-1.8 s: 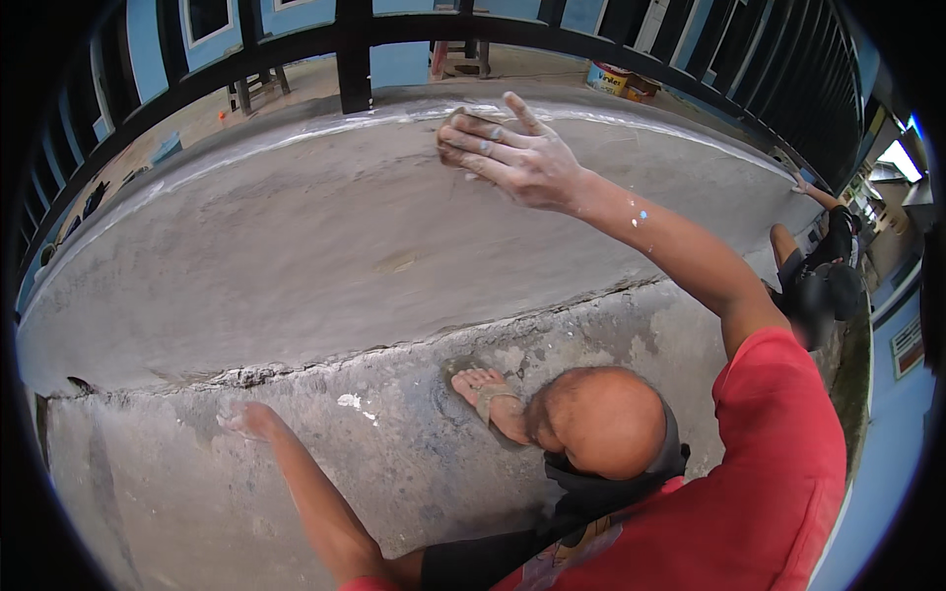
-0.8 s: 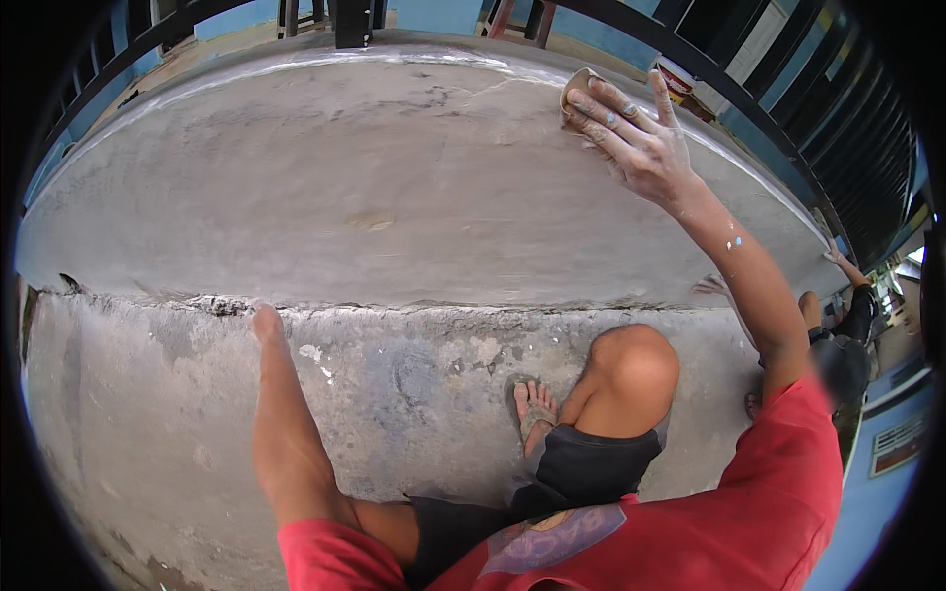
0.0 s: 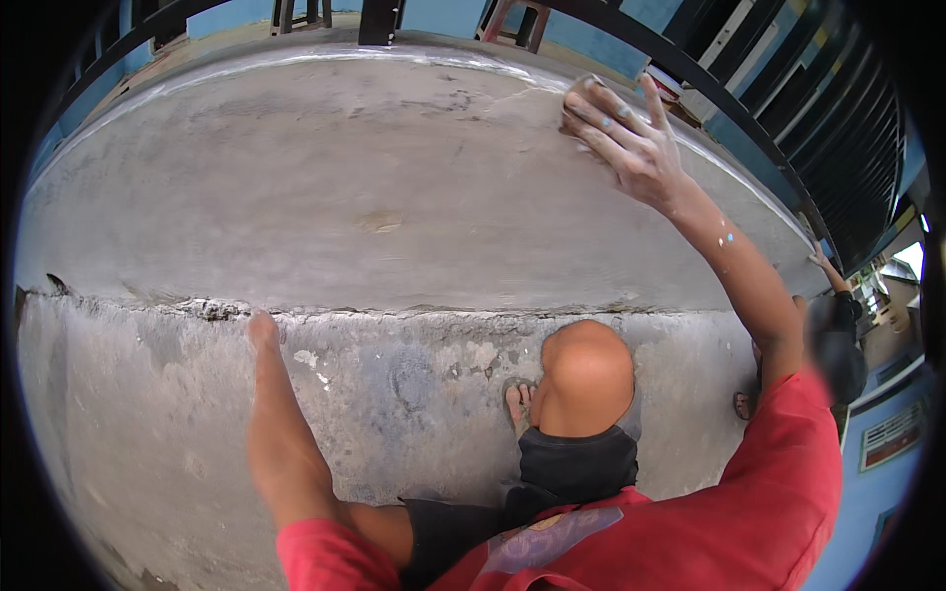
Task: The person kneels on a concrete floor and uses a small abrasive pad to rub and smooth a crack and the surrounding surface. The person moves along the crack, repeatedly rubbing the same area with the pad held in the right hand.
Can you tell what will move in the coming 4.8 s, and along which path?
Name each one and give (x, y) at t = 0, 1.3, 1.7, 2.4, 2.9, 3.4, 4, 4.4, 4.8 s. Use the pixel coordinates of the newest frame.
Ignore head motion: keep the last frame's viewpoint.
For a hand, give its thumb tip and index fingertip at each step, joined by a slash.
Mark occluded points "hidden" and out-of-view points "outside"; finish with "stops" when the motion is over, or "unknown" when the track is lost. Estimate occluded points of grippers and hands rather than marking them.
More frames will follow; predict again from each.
small tan abrasive pad: (581, 105) (501, 88) (533, 104) (512, 102) (574, 117) (536, 101) (493, 106) (526, 105) (563, 114)
left hand: (260, 304)/(265, 316) (262, 298)/(266, 314) (268, 303)/(271, 316) (273, 303)/(272, 315) (279, 300)/(281, 311) (270, 290)/(264, 299) (247, 270)/(248, 274) (243, 270)/(245, 274) (249, 261)/(249, 268)
right hand: (561, 134)/(544, 121) (528, 141)/(510, 127) (545, 151)/(523, 127) (534, 148)/(514, 134) (564, 159)/(542, 133) (551, 152)/(533, 130) (532, 154)/(511, 129) (542, 150)/(524, 128) (561, 148)/(542, 124)

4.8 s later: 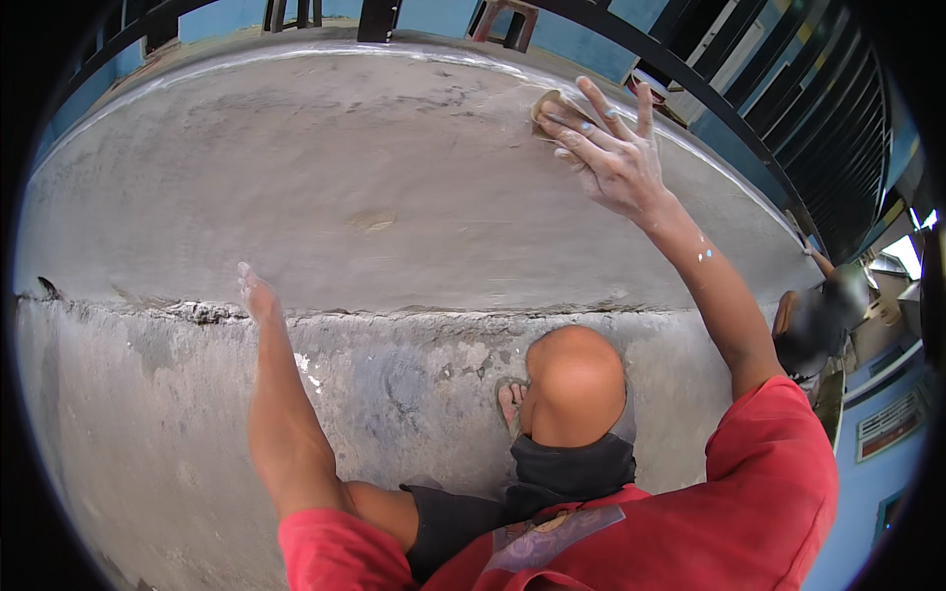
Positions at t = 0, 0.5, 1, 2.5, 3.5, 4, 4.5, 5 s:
small tan abrasive pad: (551, 117) (523, 108) (562, 118) (523, 83) (565, 102) (519, 93) (535, 88) (540, 112)
left hand: (244, 267)/(243, 274) (248, 262)/(247, 279) (246, 259)/(247, 273) (241, 261)/(241, 269) (248, 261)/(246, 269) (243, 256)/(240, 269) (240, 255)/(243, 274) (250, 246)/(250, 269)
right hand: (550, 149)/(532, 126) (537, 149)/(517, 125) (549, 150)/(532, 125) (538, 135)/(516, 105) (561, 142)/(540, 116) (532, 130)/(508, 105) (544, 133)/(520, 107) (534, 145)/(514, 123)

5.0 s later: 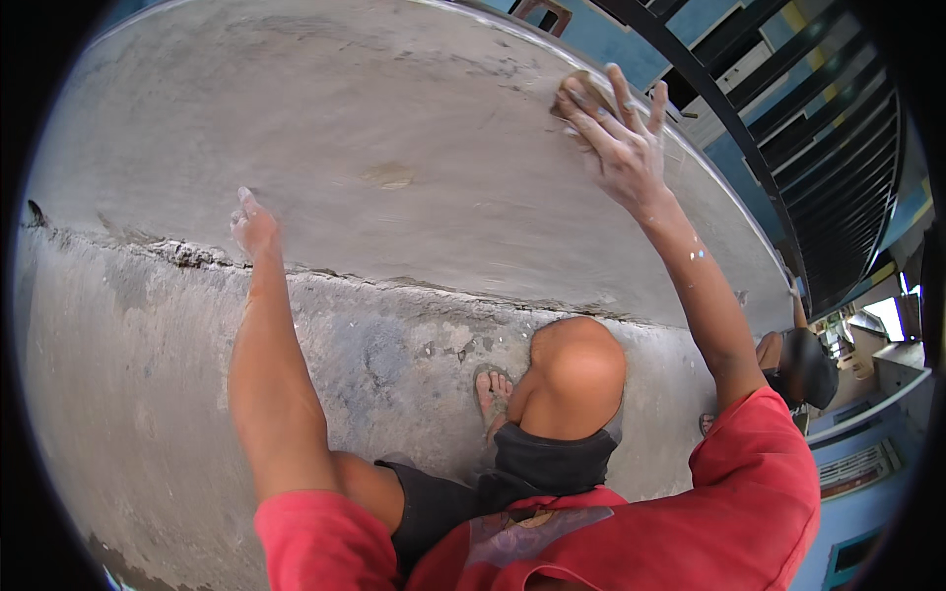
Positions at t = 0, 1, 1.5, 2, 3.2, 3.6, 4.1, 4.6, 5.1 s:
small tan abrasive pad: (575, 98) (534, 96) (522, 88) (541, 97) (528, 97) (547, 126) (446, 75) (523, 108) (455, 69)
left hand: (240, 187)/(235, 212) (238, 181)/(231, 203) (231, 181)/(223, 202) (233, 184)/(230, 207) (367, 58)/(275, 45) (437, 70)/(382, 5) (403, 77)/(372, 16) (403, 82)/(377, 21) (397, 79)/(370, 16)
right hand: (561, 129)/(548, 103) (528, 129)/(513, 101) (518, 129)/(507, 102) (524, 126)/(515, 100) (526, 132)/(512, 105) (523, 144)/(508, 117) (475, 125)/(454, 100) (508, 134)/(487, 111) (466, 101)/(441, 77)

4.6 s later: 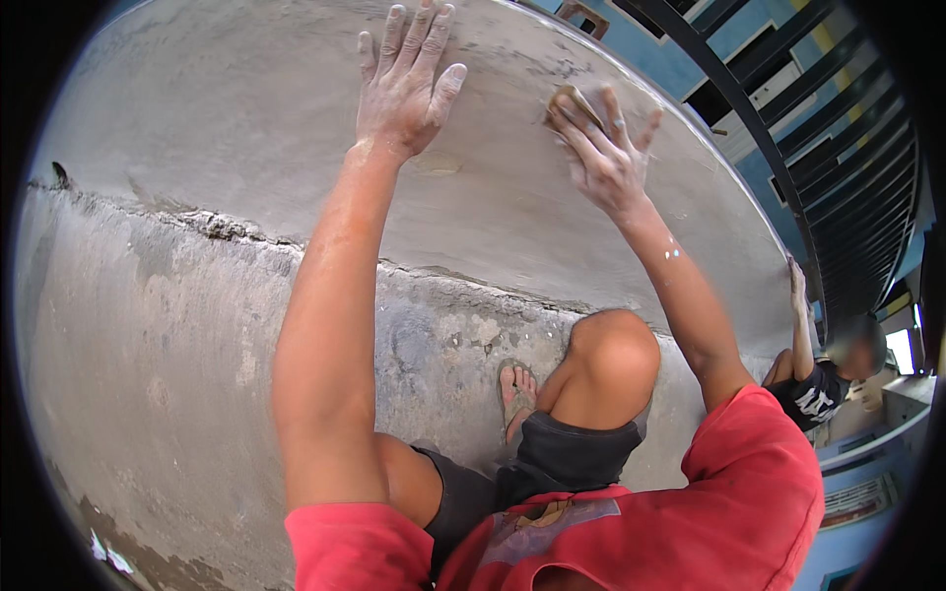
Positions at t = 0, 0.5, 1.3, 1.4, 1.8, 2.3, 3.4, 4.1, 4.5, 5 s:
small tan abrasive pad: (568, 111) (507, 68) (496, 65) (507, 85) (486, 113) (454, 105) outside outside outside (403, 58)
left hand: (459, 75)/(438, 15) (455, 72)/(433, 9) (421, 88)/(386, 31) stops
right hand: (551, 135)/(534, 111) (515, 100)/(493, 74) (516, 113)/(495, 85) (518, 126)/(497, 99) (493, 136)/(470, 115) (476, 141)/(455, 115) (442, 38)/(417, 2) (438, 29)/outside (425, 38)/(396, 10) (430, 95)/(411, 69)

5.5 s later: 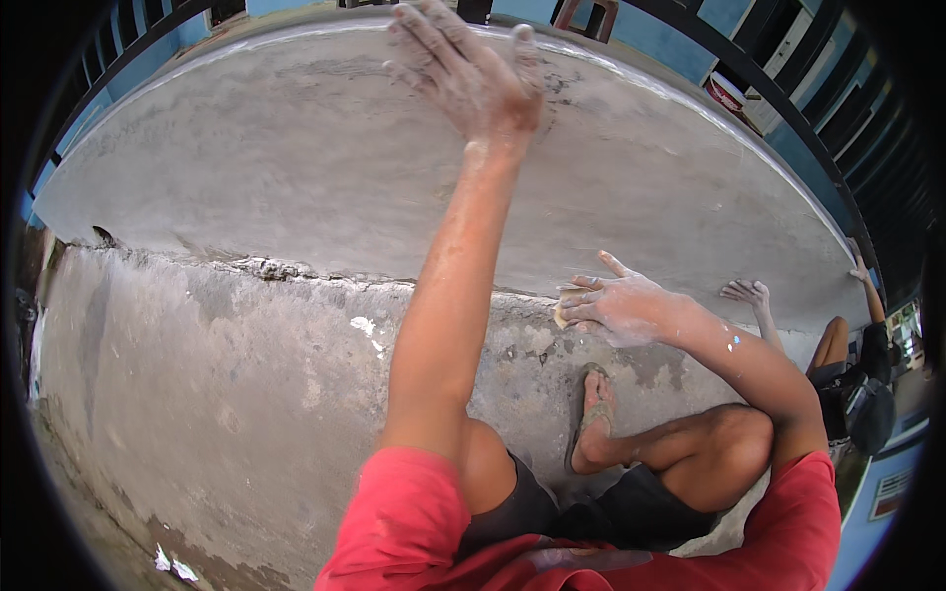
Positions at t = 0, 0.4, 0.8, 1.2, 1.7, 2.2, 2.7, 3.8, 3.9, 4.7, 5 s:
small tan abrasive pad: (566, 310) (565, 354) (563, 387) (582, 438) (617, 272) (405, 65) (226, 108) (71, 167) (73, 167) (62, 182) (57, 186)
left hand: (531, 34)/(424, 9) (682, 206)/(702, 160) (552, 56)/(455, 32) (727, 199)/(738, 151) (378, 264)/(334, 288) (289, 375)/(268, 396) outside (94, 109)/(114, 136) (95, 109)/(115, 136) (74, 138)/(80, 166) (69, 144)/(74, 171)
right hand: (580, 328)/(564, 315) (548, 354)/(536, 347) (583, 392)/(565, 387) (599, 429)/(587, 429) (631, 298)/(615, 277) (437, 93)/(389, 74) (243, 106)/(225, 115) (81, 165)/(84, 174) (81, 163)/(84, 173) (59, 183)/(64, 188) (56, 187)/(61, 191)

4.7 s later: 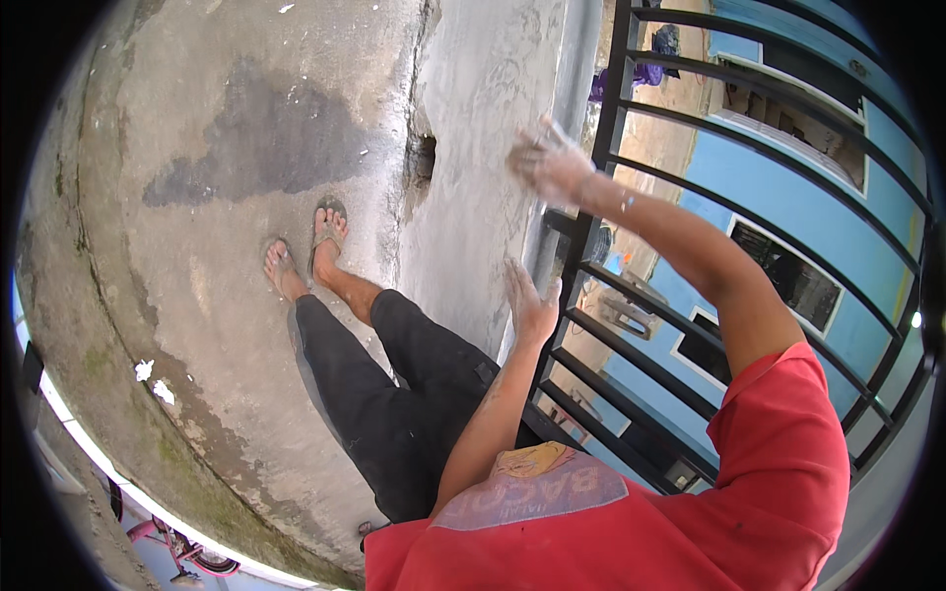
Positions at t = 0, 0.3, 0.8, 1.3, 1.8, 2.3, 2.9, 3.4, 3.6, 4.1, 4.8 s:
small tan abrasive pad: (523, 158) (539, 73) (538, 107) outside outside outside hidden hidden hidden hidden hidden
left hand: (559, 281)/(512, 260) (572, 232)/(522, 210) unknown
right hand: (522, 167)/(510, 151) (533, 100)/(522, 86) (547, 104)/(530, 95) outside outside outside unknown

